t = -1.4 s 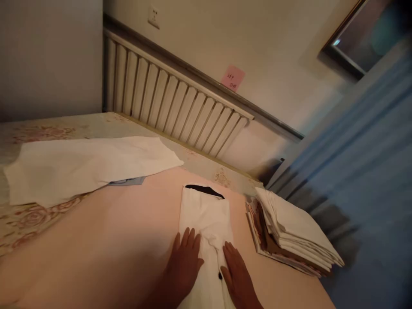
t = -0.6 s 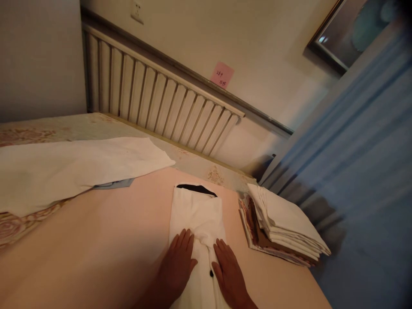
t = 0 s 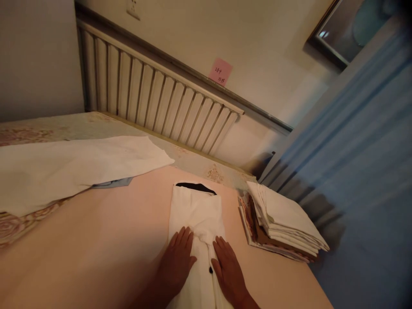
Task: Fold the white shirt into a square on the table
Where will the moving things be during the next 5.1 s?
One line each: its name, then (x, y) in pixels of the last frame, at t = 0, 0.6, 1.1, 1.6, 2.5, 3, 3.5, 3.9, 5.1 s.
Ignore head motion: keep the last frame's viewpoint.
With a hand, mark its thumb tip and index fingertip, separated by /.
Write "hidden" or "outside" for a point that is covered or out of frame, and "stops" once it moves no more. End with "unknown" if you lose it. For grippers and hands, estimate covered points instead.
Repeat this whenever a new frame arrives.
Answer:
white shirt with black collar and buttons: (199, 241) (199, 241) (199, 241) (199, 241) (199, 241) (199, 241) (199, 261) (213, 306) (204, 249)
left hand: (190, 255)/(194, 234) (190, 260)/(193, 239) (189, 283)/(193, 258) outside/(194, 287) outside/(175, 290) outside/(184, 302) outside outside (182, 274)/(183, 265)
right hand: (215, 260)/(213, 242) (216, 259)/(214, 243) (214, 262)/(213, 245) outside/(221, 290) outside/(246, 308) outside/(246, 306) outside outside (241, 276)/(234, 264)

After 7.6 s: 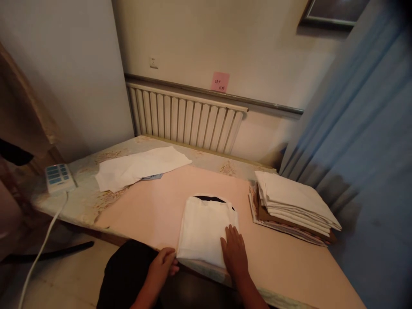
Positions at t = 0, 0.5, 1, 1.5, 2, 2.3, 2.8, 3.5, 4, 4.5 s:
left hand: (177, 251)/(176, 254) (186, 252)/(180, 257) (189, 248)/(186, 256) (176, 248)/(177, 249) (217, 232)/(217, 221) (217, 231)/(217, 219) (214, 232)/(217, 220) (192, 208)/(190, 199) (185, 227)/(182, 230) (198, 214)/(197, 211)
right hand: (223, 239)/(226, 229) (223, 239)/(226, 229) (223, 239)/(226, 229) (224, 239)/(226, 229) (223, 239)/(226, 227) (228, 233)/(230, 222) (217, 233)/(216, 221) (228, 231)/(232, 222) unknown

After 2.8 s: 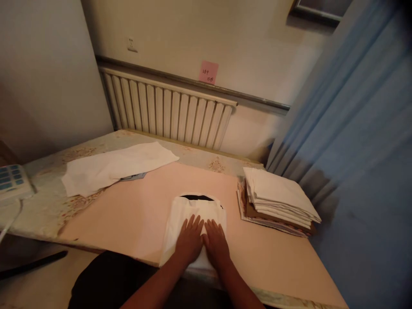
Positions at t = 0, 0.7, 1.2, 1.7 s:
left hand: (201, 234)/(204, 220) (178, 209)/(175, 200) (170, 231)/(166, 234) (183, 218)/(182, 214)
right hand: (204, 234)/(203, 222) (216, 231)/(220, 222) unknown

